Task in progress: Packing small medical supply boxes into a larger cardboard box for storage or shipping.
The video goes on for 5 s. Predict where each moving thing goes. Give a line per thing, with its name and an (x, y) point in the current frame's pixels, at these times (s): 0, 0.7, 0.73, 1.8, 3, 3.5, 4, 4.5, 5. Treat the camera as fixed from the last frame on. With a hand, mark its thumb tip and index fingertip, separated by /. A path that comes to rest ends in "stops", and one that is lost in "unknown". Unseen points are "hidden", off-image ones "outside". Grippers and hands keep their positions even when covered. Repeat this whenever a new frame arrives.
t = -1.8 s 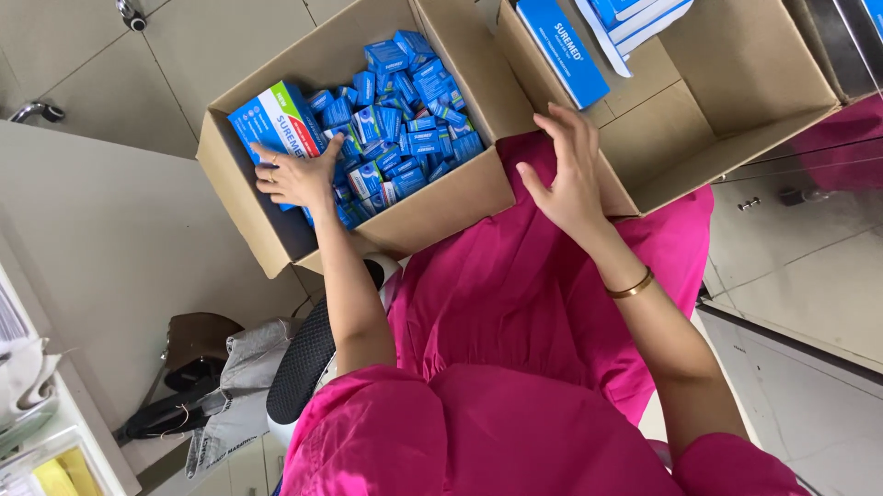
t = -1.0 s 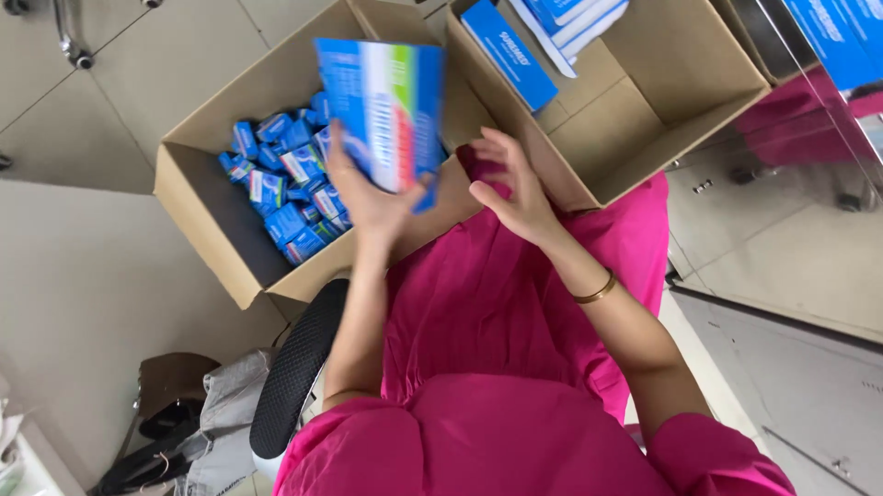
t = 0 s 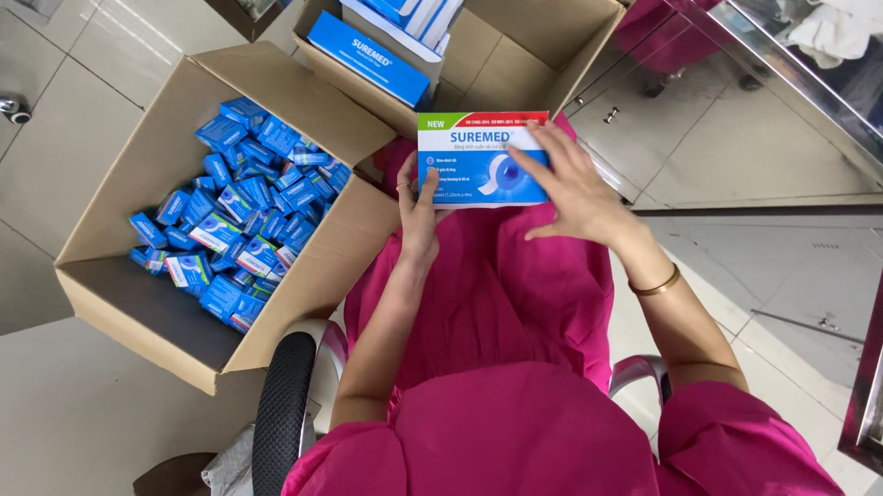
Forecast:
large blue Suremed display box: (483, 158) (494, 150) (495, 151) (503, 146) stops
small blue medical tape box: hidden hidden hidden hidden (201, 207) (520, 141) (540, 129) stops
left hand: (432, 171)/(416, 157) (469, 192)/(426, 149) (472, 194)/(425, 149) (420, 160)/(433, 156) (241, 211)/(175, 215) (499, 172)/(507, 111) (523, 154)/(522, 111) (261, 158)/(223, 134) (261, 194)/(217, 167)
right hand: (527, 233)/(511, 147) (561, 82)/(582, 37) (560, 77)/(587, 32) (591, 152)/(567, 148) (564, 174)/(560, 162) (563, 178)/(567, 160) (557, 183)/(564, 167) (557, 182)/(556, 176) (559, 183)/(560, 168)

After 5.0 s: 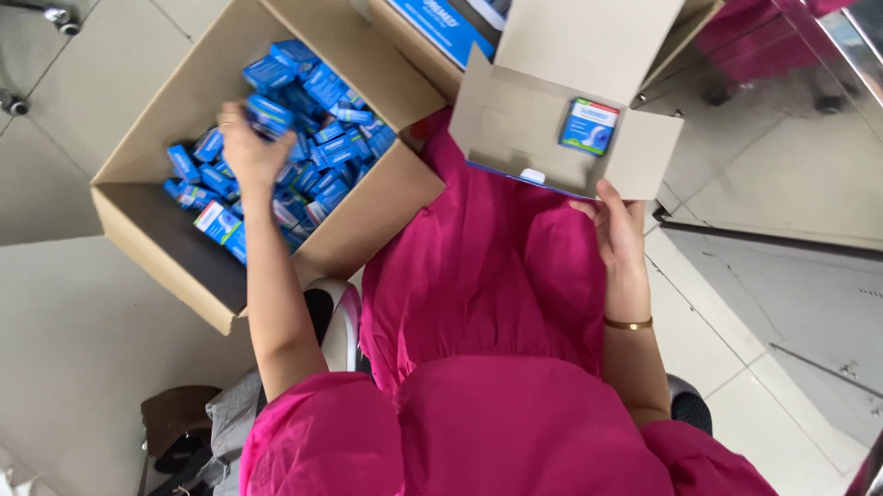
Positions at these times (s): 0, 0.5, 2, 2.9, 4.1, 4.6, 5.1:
small blue medical tape box: (269, 114) (459, 97) (579, 170) (574, 161) stops
left hand: (293, 146)/(253, 110) (451, 100)/(445, 61) (565, 145)/(564, 105) (285, 223)/(265, 194) (528, 192)/(529, 162) (517, 176)/(523, 164) (310, 81)/(288, 68)
right hand: (603, 182)/(606, 167) (604, 179)/(606, 163) (608, 177)/(608, 162) (707, 218)/(756, 196) (529, 148)/(540, 90) (537, 133)/(519, 107) (552, 157)/(548, 144)

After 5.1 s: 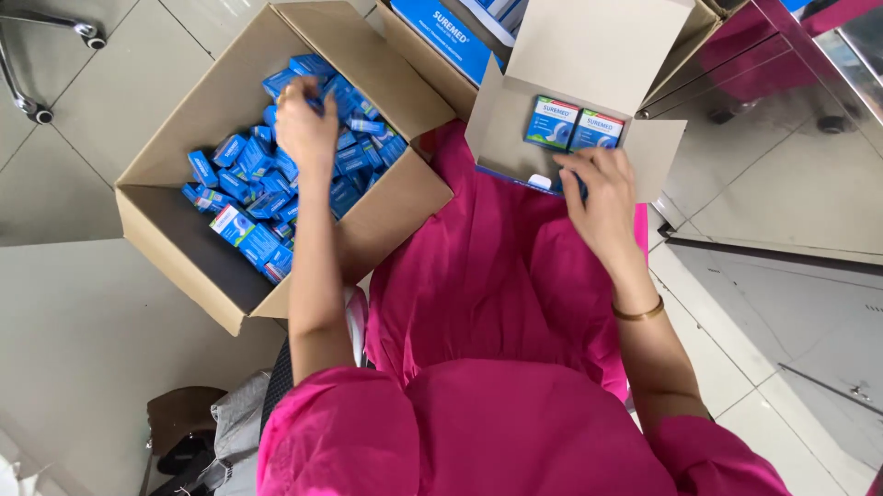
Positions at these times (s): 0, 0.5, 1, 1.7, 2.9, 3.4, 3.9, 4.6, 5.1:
large blue Suremed display box: (555, 135) (545, 131) (557, 136) (564, 148) (563, 146) (558, 148) (567, 144) (557, 148) (556, 154)
small blue medical tape box: (312, 99) (281, 125) (414, 118) (540, 166) (557, 170) (563, 180) stops
small blue medical tape box: hidden hidden hidden hidden hidden hidden hidden (329, 119) (287, 101)
left hand: (330, 99)/(310, 87) (311, 132)/(258, 112) (423, 151)/(378, 90) (518, 186)/(525, 152) (552, 164)/(543, 116) (392, 110)/(375, 89) (394, 130)/(352, 85) (348, 113)/(336, 118) (295, 106)/(286, 104)
right hand: (564, 172)/(560, 159) (572, 198)/(569, 185) (546, 194)/(549, 172) (549, 201)/(551, 199) (550, 200)/(552, 204) (543, 200)/(550, 200) (543, 196)/(550, 195) (543, 198)/(548, 193) (546, 192)/(551, 185)

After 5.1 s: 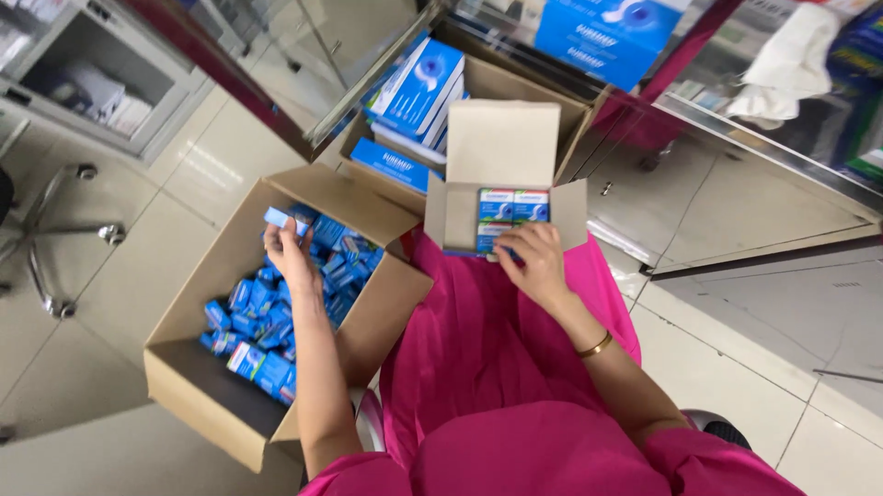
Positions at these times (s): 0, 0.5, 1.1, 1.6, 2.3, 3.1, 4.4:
large blue Suremed display box: (497, 218) (522, 233) (522, 233) (522, 233) (522, 233) (513, 225) (522, 235)
small blue medical tape box: (286, 220) (475, 256) (510, 259) (487, 221) (482, 212) (485, 220) (485, 220)
small blue medical tape box: hidden hidden hidden hidden hidden (350, 239) (465, 284)
left hand: (292, 223)/(286, 222) (447, 258)/(463, 248) (496, 266)/(486, 262) (455, 236)/(431, 220) (454, 240)/(448, 234) (369, 237)/(350, 241) (444, 269)/(438, 251)
right hand: (497, 249)/(499, 242) (465, 291)/(466, 228) (513, 285)/(493, 239) (482, 244)/(489, 201) (485, 234)/(488, 206) (507, 242)/(509, 232) (468, 299)/(457, 259)

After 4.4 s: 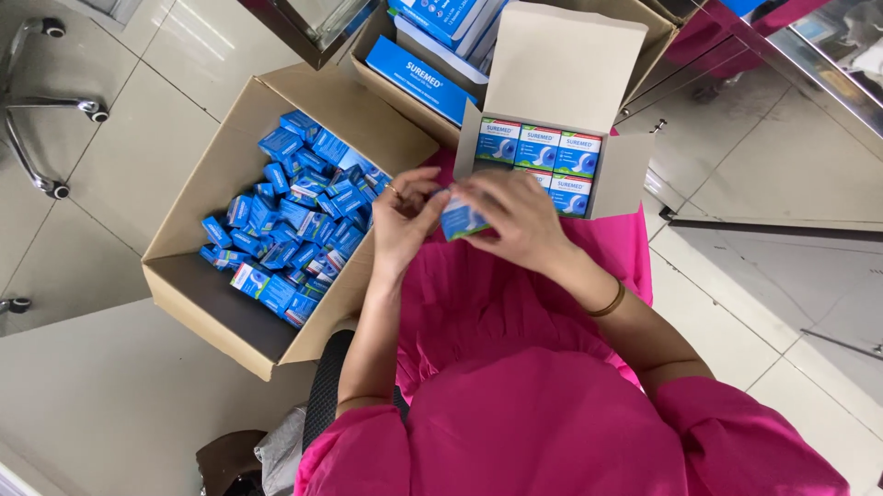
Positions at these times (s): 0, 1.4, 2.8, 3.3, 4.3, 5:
small blue medical tape box: (465, 215) (490, 180) stops
small blue medical tape box: hidden hidden (475, 192) (560, 168) (584, 155) (589, 147)
left hand: (443, 197)/(437, 176) (454, 178)/(418, 156) (454, 215)/(460, 203) (514, 234)/(513, 215) (373, 203)/(356, 187) (282, 300)/(254, 276)
right hand: (467, 232)/(459, 187) (495, 186)/(500, 165) (480, 234)/(485, 165) (553, 193)/(561, 143) (548, 198)/(553, 155) (519, 192)/(519, 163)

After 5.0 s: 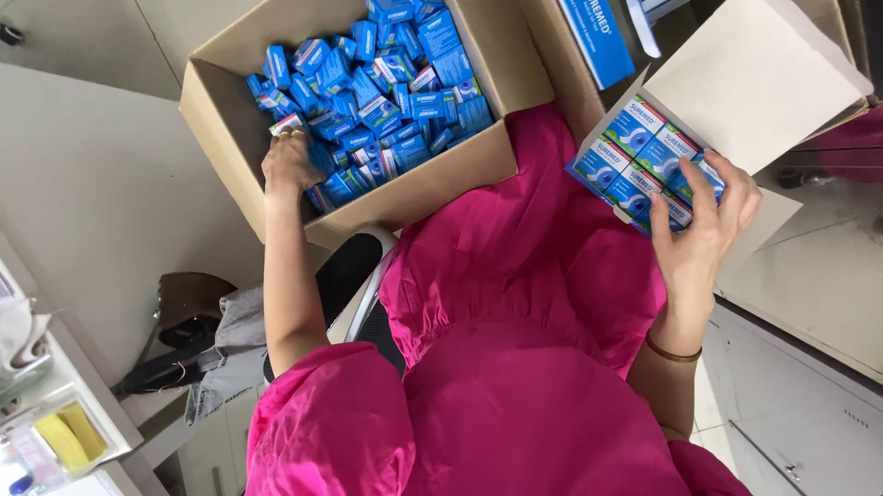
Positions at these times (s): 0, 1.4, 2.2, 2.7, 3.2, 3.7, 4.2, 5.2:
large blue Suremed display box: (651, 171) (671, 181) (671, 181) (671, 181) (671, 181) (671, 181) (671, 181) (676, 169)
small blue medical tape box: (290, 131) (629, 218) (694, 205) (722, 172) (734, 174) (762, 176) (762, 176) hidden
small blue medical tape box: hidden (646, 192) (738, 212) (803, 229) (760, 221) (696, 231) (694, 191) (677, 130)
left hand: (322, 181)/(304, 142) (623, 218)/(621, 166) (690, 184)/(683, 166) (698, 166)/(697, 128) (686, 187)/(706, 151) (677, 225)/(697, 194) (645, 180)/(640, 162) (530, 78)/(521, 62)
right hand: (655, 199)/(681, 171) (619, 230)/(648, 189) (727, 228)/(739, 213) (792, 241)/(802, 229) (754, 235)/(800, 220) (708, 225)/(756, 201) (670, 207)/(727, 158) (655, 171)/(686, 141)

